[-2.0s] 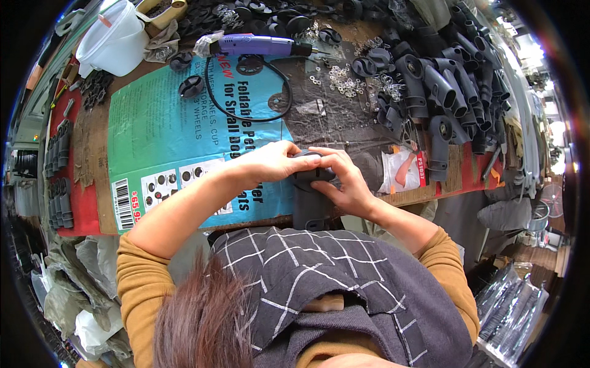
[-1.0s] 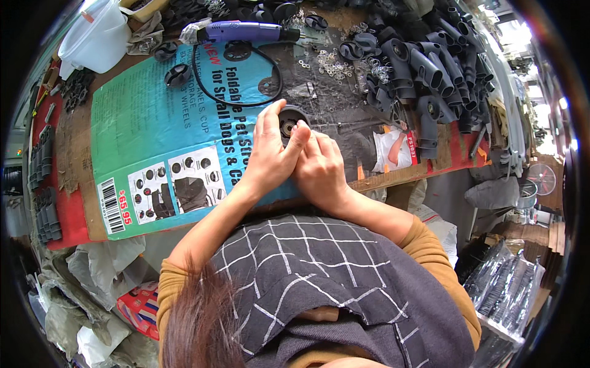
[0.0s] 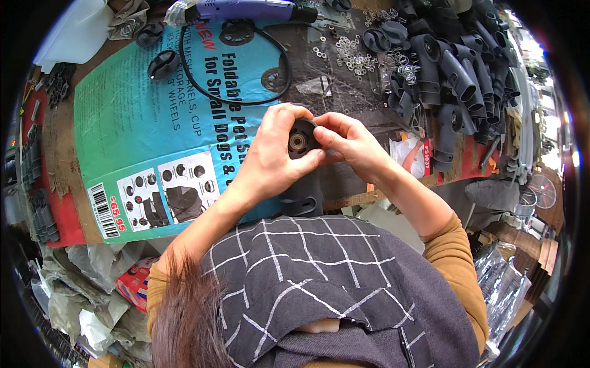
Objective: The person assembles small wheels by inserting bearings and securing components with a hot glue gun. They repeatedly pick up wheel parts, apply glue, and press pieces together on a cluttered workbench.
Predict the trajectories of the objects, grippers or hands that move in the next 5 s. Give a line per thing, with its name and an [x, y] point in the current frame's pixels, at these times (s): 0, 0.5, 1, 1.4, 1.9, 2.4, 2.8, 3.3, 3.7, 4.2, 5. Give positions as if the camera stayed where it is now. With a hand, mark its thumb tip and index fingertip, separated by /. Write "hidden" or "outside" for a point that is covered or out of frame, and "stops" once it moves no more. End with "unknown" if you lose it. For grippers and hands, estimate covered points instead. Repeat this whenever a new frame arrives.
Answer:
purple electric screwdriver: [244, 9] [244, 9] [244, 9] [244, 9] [244, 9] [244, 9] [244, 9] [244, 9] [244, 9] outside [470, 140]
gray plastic joint assembly: [302, 177] [300, 168] [303, 170] [307, 173] [307, 162] [307, 156] [307, 163] [309, 160] [309, 167] [312, 167] [311, 176]
left hand: [318, 153]/[306, 118] [316, 156]/[307, 121] [321, 150]/[307, 116] [321, 140]/[307, 105] [328, 147]/[308, 113] [328, 149]/[310, 116] [330, 146]/[310, 114] [330, 145]/[310, 113] [323, 139]/[312, 132] [324, 138]/[318, 131] [325, 136]/[320, 128]
right hand: [313, 128]/[304, 126] [312, 129]/[306, 129] [328, 60]/[333, 59] [310, 130]/[311, 125] [344, 19]/[342, 13] [344, 17]/[344, 13] [348, 19]/[351, 18] [343, 14]/[346, 13] [315, 133]/[326, 114] [263, 15]/outside [522, 180]/[476, 74]

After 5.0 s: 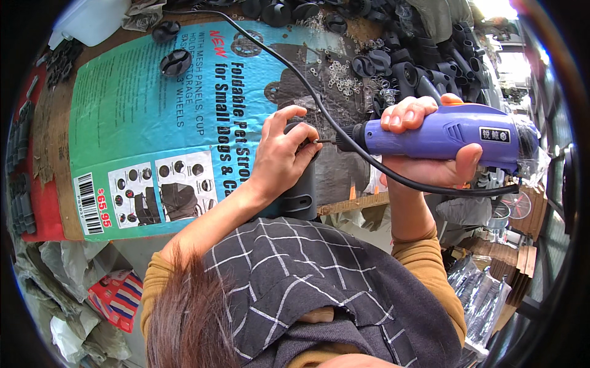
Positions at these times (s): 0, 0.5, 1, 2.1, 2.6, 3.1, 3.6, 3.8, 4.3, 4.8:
purple electric screwdriver: [442, 136] [434, 159] [416, 166] [270, 1] [231, 28] stops
gray plastic joint assembly: [301, 182] [300, 184] [300, 185] [302, 175] [326, 101] [469, 65] hidden hidden hidden [470, 95]
gray tubular housing with round hub: [26, 205] [26, 205] [26, 205] [26, 205] [26, 205] [26, 205] [26, 205] [28, 195] [34, 188] [123, 162]
gray tubular housing with round hub: hidden hidden hidden hidden hidden hidden [16, 218] [18, 201] [23, 188] [77, 155]
left hand: [316, 146]/[312, 138] [316, 150]/[310, 138] [311, 149]/[310, 133] [319, 149]/[307, 122] [305, 76]/[301, 59] [378, 95]/[364, 73] [66, 160]/[45, 156] [39, 198]/[22, 196] [44, 199]/[31, 191] [137, 190]/[114, 160]
right hand: [487, 164]/[447, 90] [464, 206]/[431, 102] [437, 233]/[415, 109] [258, 15]/outside [304, 115]/[342, 51] [452, 80]/[478, 67] [473, 86]/[483, 82] [486, 115]/[492, 114] [490, 114]/[496, 114] [380, 44]/[385, 44]

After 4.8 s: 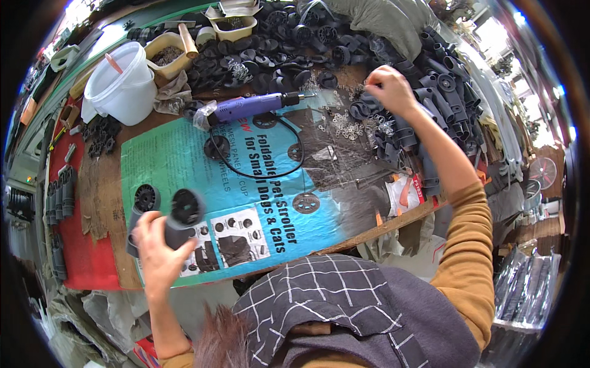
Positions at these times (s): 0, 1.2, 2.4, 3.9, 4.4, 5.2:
gray tubular housing with round hub: [183, 221] [323, 203] [323, 203] [321, 201] [326, 208] [329, 226]
dark gray plastic joint cover half: hidden hidden hidden [347, 158] [318, 175] [327, 198]
small metal coil spring: hidden [306, 105] [322, 174] [322, 174] hidden hidden
left hand: [196, 244]/[171, 221] [291, 104]/[290, 104] [298, 186]/[285, 165] [322, 200]/[299, 163] [318, 191]/[302, 167] [340, 193]/[319, 199]
right hand: [365, 87]/[369, 84] [312, 113]/[314, 107] [332, 134]/[333, 118] [350, 169]/[352, 152] [330, 182]/[321, 166] [334, 217]/[332, 194]

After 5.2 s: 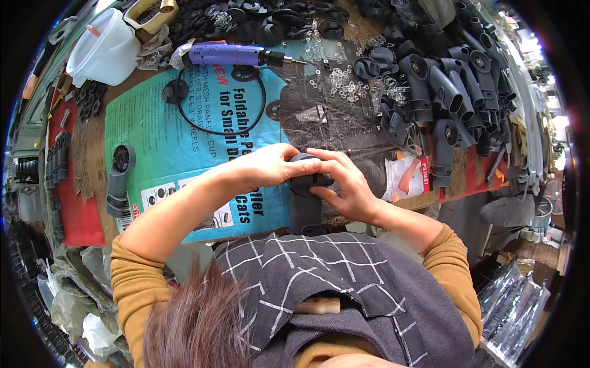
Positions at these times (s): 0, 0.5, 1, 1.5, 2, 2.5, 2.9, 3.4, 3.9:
gray tubular housing with round hub: [306, 201] [297, 204] [291, 170] [303, 204] [302, 201] [299, 196] [299, 198] [300, 203] [303, 194]
dark gray plastic joint cover half: [308, 168] [317, 191] [292, 158] [298, 164] [296, 167] [296, 169] [296, 167] stops
left hand: [320, 166]/[301, 167] [308, 201]/[302, 162] [312, 187]/[278, 138] [311, 183]/[300, 146] [309, 180]/[300, 147] [311, 180]/[296, 146] [311, 180]/[297, 145] [309, 177]/[292, 142] [317, 174]/[296, 142]
right hand: [313, 191]/[313, 165] [308, 218]/[301, 175] [298, 182]/[299, 164] [290, 171]/[299, 159] [293, 157]/[302, 137] [320, 81]/[326, 80] [318, 82]/[322, 80] [299, 168]/[302, 163] [357, 69]/[360, 69]

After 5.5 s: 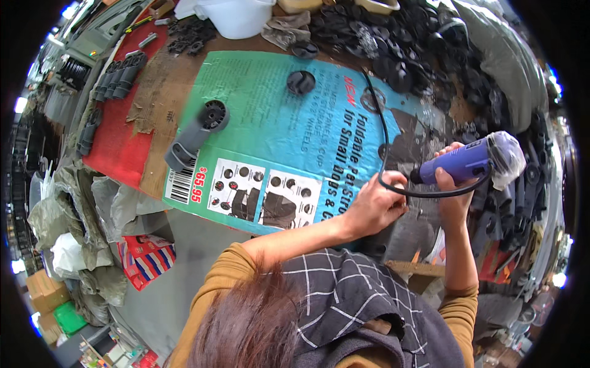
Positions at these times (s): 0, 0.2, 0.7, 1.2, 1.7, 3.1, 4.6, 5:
purple electric screwdriver: [458, 164] [487, 189] [493, 231] [488, 236] [476, 241] [405, 66] [348, 80] [348, 80]
gray tubular housing with round hub: [196, 135] [196, 135] [196, 135] [196, 135] [196, 135] [196, 135] [201, 129] [286, 177]
left hand: [402, 210]/[397, 201] [399, 208]/[396, 202] [398, 208]/[396, 201] [396, 206]/[396, 200] [395, 206]/[397, 195] [400, 204]/[400, 180] [201, 154]/[173, 125] [276, 184]/[240, 135]
right hand: [440, 154]/[453, 132] [477, 187]/[473, 171] [517, 257]/[508, 199] [507, 265]/[502, 200] [483, 274]/[486, 192] [375, 81]/[400, 71] [530, 97]/[537, 91] [239, 110]/[223, 82]

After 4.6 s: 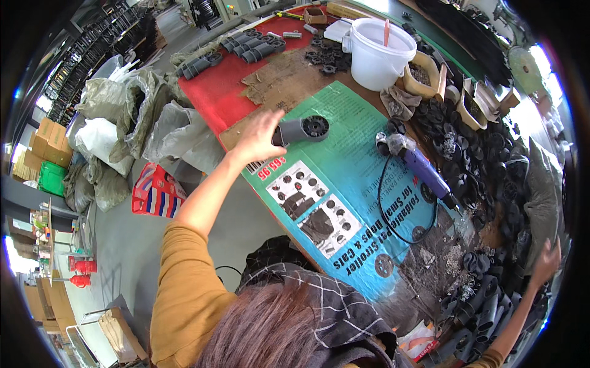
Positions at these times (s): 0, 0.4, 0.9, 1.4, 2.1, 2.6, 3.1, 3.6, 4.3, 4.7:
gray tubular housing with round hub: [300, 131] [343, 204] [345, 209] stops
gray tubular housing with round hub: [201, 66] [201, 66] [206, 68] [210, 67] [321, 185] stops
gray tubular housing with round hub: [192, 63] [192, 63] [197, 64] [198, 64] [316, 145] stops
gray tubular housing with round hub: [264, 51] [264, 51] [264, 51] [264, 51] [264, 51] [267, 55] [294, 134] stops
gray tubular housing with round hub: [253, 46] [253, 46] [253, 46] [253, 46] [253, 46] [255, 47] [281, 115] stops
gray tubular housing with round hub: [242, 41] [242, 41] [242, 41] [242, 41] [242, 41] [242, 41] [242, 41] [242, 46] [269, 105] [268, 105]
gray tubular housing with round hub: [234, 39] [234, 39] [234, 39] [234, 39] [234, 39] [234, 39] [234, 39] [237, 38] [256, 80] [257, 89]
left hand: [285, 148]/[280, 113] [330, 205]/[326, 155] [189, 67]/[174, 76] [194, 72]/[187, 71] [253, 152]/[258, 145] [249, 54]/[241, 48] [255, 142]/[249, 130] [222, 41]/[215, 47] [242, 100]/[241, 96] [301, 174]/[302, 154]
right hand: [551, 243]/[559, 238] [335, 137]/[336, 110] [316, 131]/[321, 101] [320, 128]/[323, 101] [310, 102]/[315, 99] [308, 101]/[313, 100] [307, 101]/[313, 100] [304, 107]/[313, 101] [299, 90]/[311, 91] [355, 264]/[369, 252]

